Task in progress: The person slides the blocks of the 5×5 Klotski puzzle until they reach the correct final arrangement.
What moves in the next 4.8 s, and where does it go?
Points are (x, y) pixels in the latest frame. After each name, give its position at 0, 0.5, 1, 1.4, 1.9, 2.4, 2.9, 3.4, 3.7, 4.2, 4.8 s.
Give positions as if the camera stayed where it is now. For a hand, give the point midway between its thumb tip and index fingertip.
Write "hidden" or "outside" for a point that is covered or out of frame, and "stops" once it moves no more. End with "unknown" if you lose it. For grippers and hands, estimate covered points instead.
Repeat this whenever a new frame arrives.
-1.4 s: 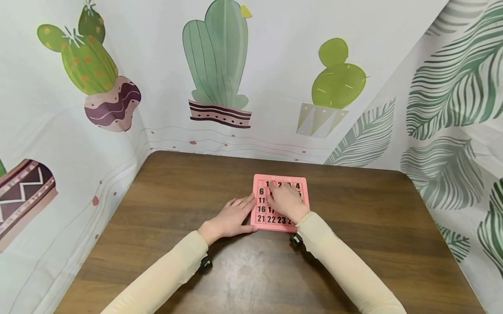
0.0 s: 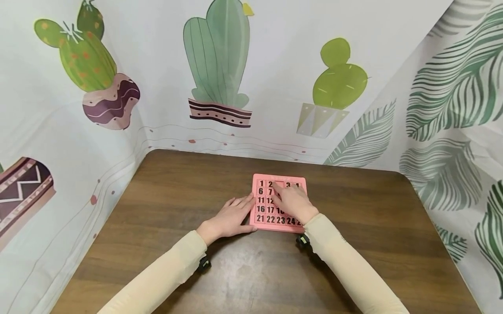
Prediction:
right hand: (274, 189) (291, 191) (281, 190) (290, 190) (297, 192) (293, 193) (299, 205) (298, 197) (298, 200) (301, 215) (301, 205)

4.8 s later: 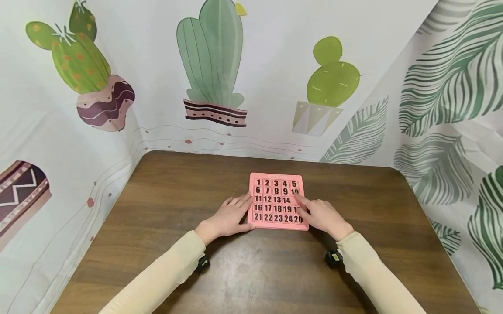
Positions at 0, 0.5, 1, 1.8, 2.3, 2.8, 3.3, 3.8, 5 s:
pink number 20 tile: (299, 220) (299, 220) (298, 217) (297, 216) (298, 216) (297, 210) stops
right hand: (298, 203) (298, 216) (299, 221) (297, 212) (300, 222) (302, 224) (300, 221) (301, 211) (325, 209)

